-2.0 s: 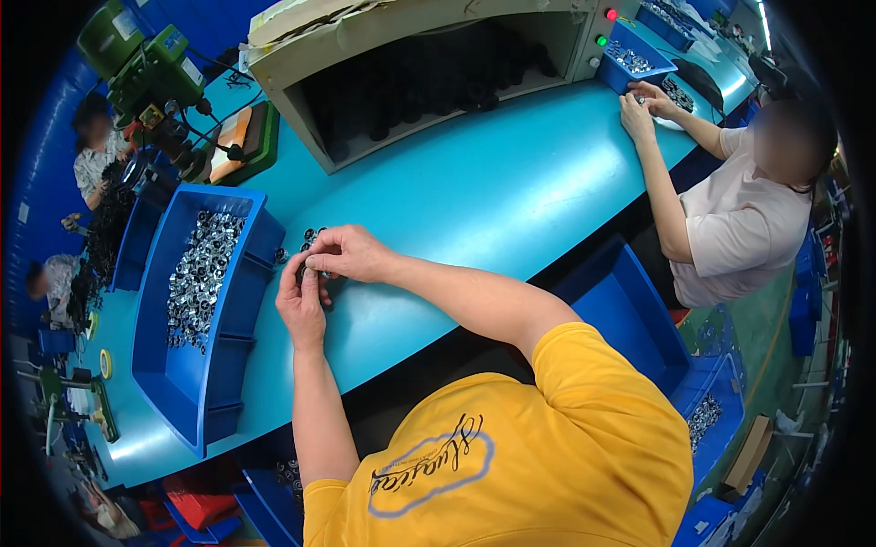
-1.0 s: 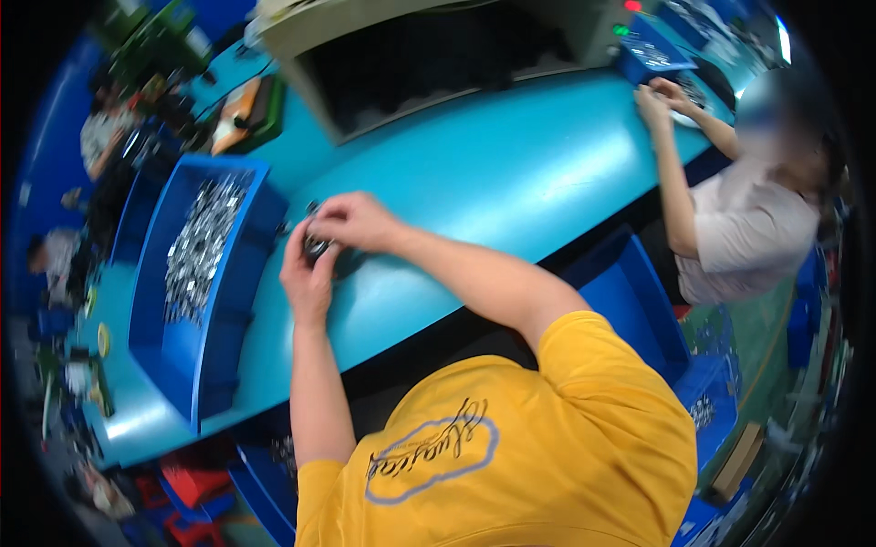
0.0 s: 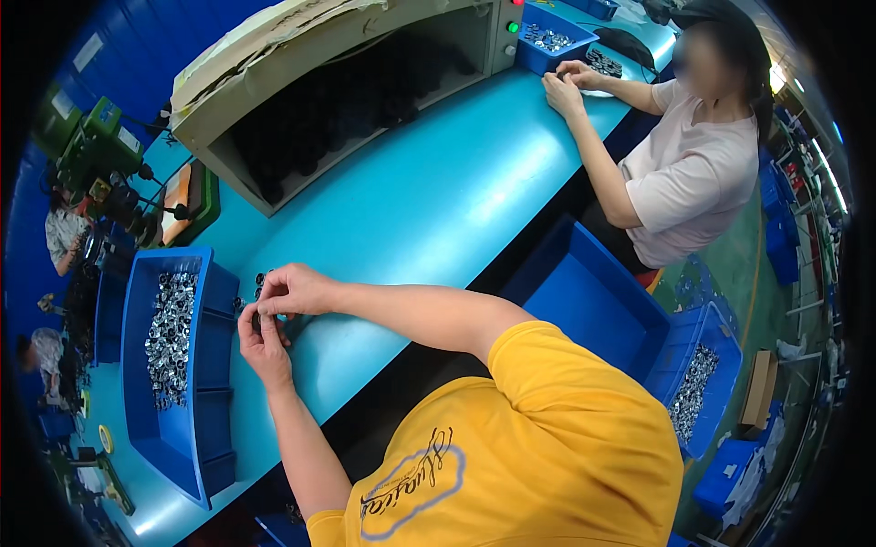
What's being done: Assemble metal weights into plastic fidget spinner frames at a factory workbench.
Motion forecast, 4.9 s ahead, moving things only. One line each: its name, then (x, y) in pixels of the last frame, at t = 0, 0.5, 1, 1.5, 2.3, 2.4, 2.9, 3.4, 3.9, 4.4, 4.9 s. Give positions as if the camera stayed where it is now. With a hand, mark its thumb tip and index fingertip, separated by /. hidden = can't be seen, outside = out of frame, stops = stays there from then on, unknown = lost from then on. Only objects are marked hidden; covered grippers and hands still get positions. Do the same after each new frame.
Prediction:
black wheel with metal hub: (260, 320) (271, 310) (267, 302) (257, 316) (265, 314) (266, 314) (265, 310) (251, 403) (296, 515) (297, 496) (289, 518)
left hand: (267, 314)/(260, 304) (289, 313)/(263, 295) (279, 309)/(260, 291) (256, 314)/(263, 313) (251, 314)/(262, 300) (255, 314)/(262, 300) (279, 310)/(258, 291) (226, 411)/(265, 392) (292, 519)/(288, 507) (307, 493)/(288, 483) (297, 510)/(280, 508)
right hand: (264, 313)/(268, 308) (266, 295)/(270, 298) (265, 288)/(265, 291) (268, 314)/(261, 307) (266, 306)/(267, 307) (266, 305)/(267, 307) (262, 289)/(262, 293) (265, 263)/(266, 265) (304, 223)/(307, 222) (316, 228)/(319, 226) (306, 247)/(310, 245)

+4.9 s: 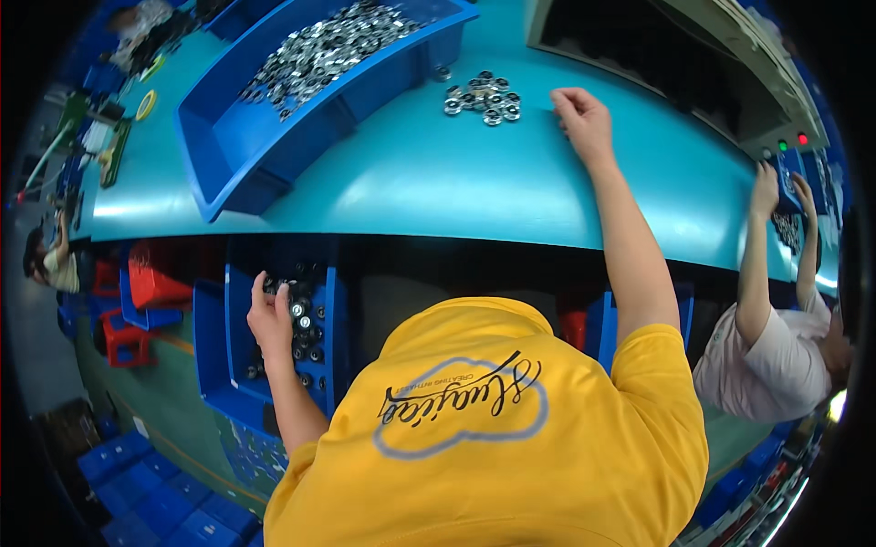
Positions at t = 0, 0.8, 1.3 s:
left hand: (287, 286)/(271, 271) (479, 126)/(484, 120) (477, 133)/(482, 127)
right hand: (553, 97)/(552, 99) (550, 50)/(553, 31) (574, 13)/outside

